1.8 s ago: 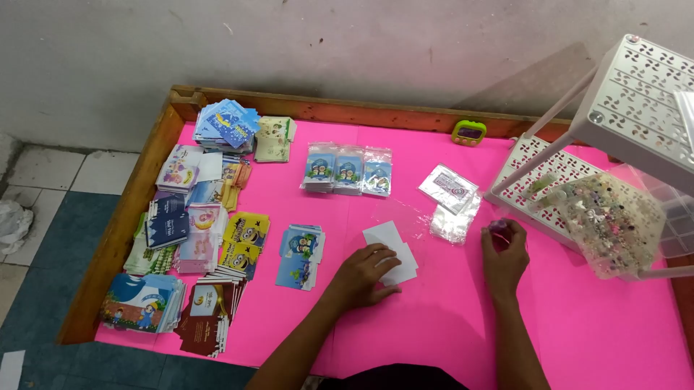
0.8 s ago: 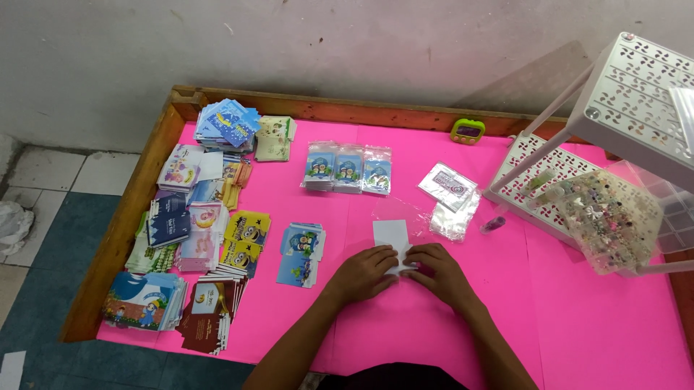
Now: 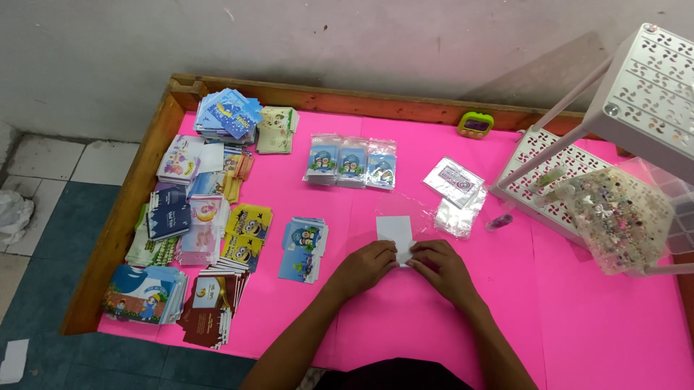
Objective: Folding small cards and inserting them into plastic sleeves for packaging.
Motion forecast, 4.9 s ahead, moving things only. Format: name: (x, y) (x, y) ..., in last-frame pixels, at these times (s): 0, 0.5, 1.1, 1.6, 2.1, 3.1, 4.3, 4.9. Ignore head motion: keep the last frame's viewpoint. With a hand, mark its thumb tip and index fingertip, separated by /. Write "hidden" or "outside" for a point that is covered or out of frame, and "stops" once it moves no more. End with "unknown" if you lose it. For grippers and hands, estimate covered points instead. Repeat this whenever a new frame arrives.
right hand: (411, 263)/(412, 261) (410, 262)/(412, 258) (409, 265)/(411, 255) (409, 267)/(412, 259) (405, 266)/(410, 257) (408, 266)/(412, 257) (417, 267)/(416, 258) (398, 272)/(406, 286)

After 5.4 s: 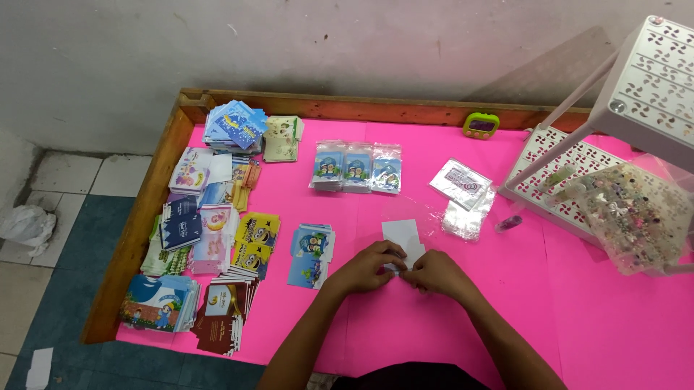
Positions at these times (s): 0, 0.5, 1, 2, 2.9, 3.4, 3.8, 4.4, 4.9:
blue cartoon card envelope with white inside: (404, 244) (405, 245) (406, 246) (406, 246) (405, 268) (405, 269) (403, 264) (406, 273) (407, 273)
left hand: (393, 277)/(404, 271) (391, 275)/(402, 271) (391, 276)/(403, 268) (392, 276)/(402, 266) (400, 261)/(401, 243) (399, 251)/(402, 244) (397, 240)/(399, 243) (393, 257)/(401, 253) (393, 253)/(397, 258)
right hand: (403, 278)/(415, 288) (422, 276)/(435, 286) (412, 276)/(425, 289) (410, 277)/(423, 291) (419, 264)/(419, 245) (419, 264)/(418, 249) (422, 252)/(419, 242) (424, 266)/(419, 255) (424, 266)/(419, 255)

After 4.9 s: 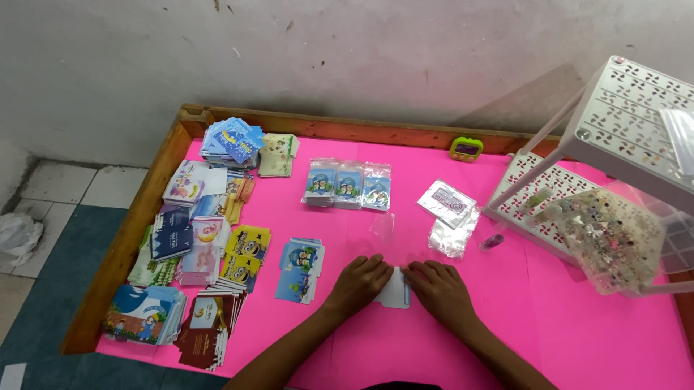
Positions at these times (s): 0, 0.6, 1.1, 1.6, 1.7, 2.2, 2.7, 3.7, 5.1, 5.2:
blue cartoon card envelope with white inside: (394, 288) (397, 286) (397, 288) (395, 287) (395, 286) (394, 285) (393, 282) (393, 284) (385, 249) (394, 242)
left hand: (380, 268)/(384, 272) (383, 273)/(386, 273) (382, 277)/(388, 269) (382, 280)/(388, 269) (382, 278)/(387, 270) (380, 278)/(387, 266) (378, 275)/(387, 266) (378, 275)/(385, 269) (380, 264)/(372, 257) (382, 264)/(357, 244)
right hand: (411, 281)/(406, 270) (407, 282)/(409, 273) (390, 264)/(400, 276) (393, 267)/(400, 275) (394, 266)/(401, 275) (408, 267)/(415, 275) (409, 267)/(418, 276) (400, 266)/(409, 278) (399, 263)/(400, 254) (397, 263)/(402, 258)

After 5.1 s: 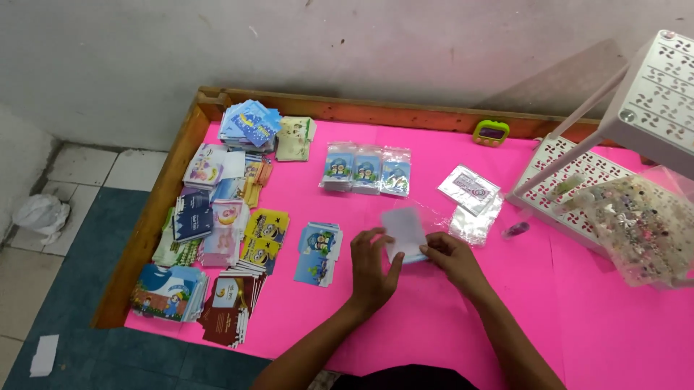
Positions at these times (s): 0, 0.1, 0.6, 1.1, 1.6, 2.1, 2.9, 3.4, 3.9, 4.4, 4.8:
blue cartoon card envelope with white inside: (406, 235) (414, 228) (412, 228) (416, 230) (415, 232) (407, 239) (414, 247) stops
left hand: (400, 250)/(393, 243) (403, 251)/(377, 230) (410, 250)/(398, 236) (412, 252)/(400, 238) (412, 252)/(400, 239) (399, 238)/(401, 234) (410, 248)/(406, 238) (405, 247)/(406, 243) stops
right hand: (419, 250)/(419, 241) (417, 249)/(422, 244) (421, 245)/(422, 250) (425, 240)/(429, 245) (431, 242)/(437, 232) (429, 249)/(426, 240) (419, 246)/(421, 240) (426, 247)/(422, 242) (423, 242)/(422, 237) stops

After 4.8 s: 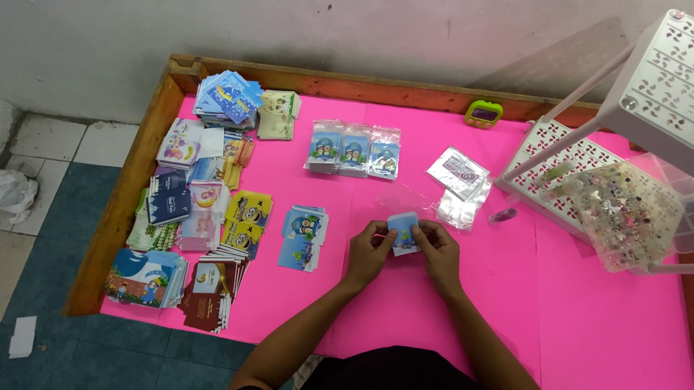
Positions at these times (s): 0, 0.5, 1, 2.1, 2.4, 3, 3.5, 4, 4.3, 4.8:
blue cartoon card envelope with white inside: (403, 234) (405, 234) (405, 235) (409, 240) (411, 240) (410, 238) (410, 239) (410, 243) (407, 253) (400, 261)
right hand: (412, 228)/(414, 223) (415, 227)/(415, 224) (414, 228)/(413, 226) (420, 229)/(415, 226) (422, 229)/(416, 227) (420, 227)/(413, 225) (420, 226)/(413, 227) (421, 231)/(415, 228) (411, 237)/(408, 234) (405, 243)/(402, 242)

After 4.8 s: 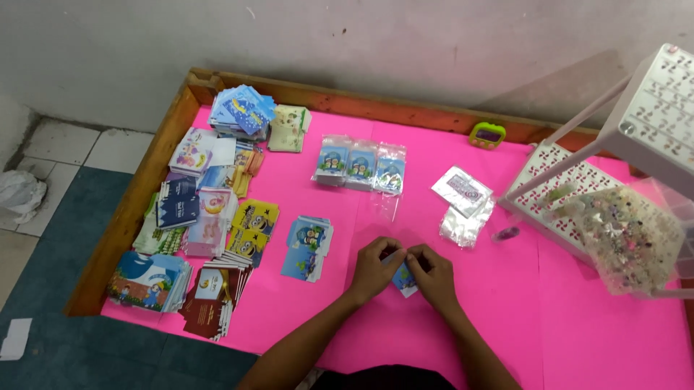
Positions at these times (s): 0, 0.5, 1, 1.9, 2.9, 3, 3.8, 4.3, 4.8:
blue cartoon card envelope with white inside: (402, 274) (400, 271) (406, 252) (397, 267) (397, 262) stops
left hand: (404, 250)/(402, 251) (400, 245)/(400, 247) (404, 242)/(399, 242) (403, 245)/(401, 242) (402, 241)/(398, 235) (404, 245)/(402, 243) (385, 228)/(398, 238) (403, 245)/(402, 247) (401, 241)/(400, 244)
right hand: (408, 256)/(405, 256) (408, 259)/(405, 262) (419, 246)/(413, 251) (405, 255)/(402, 255) stops

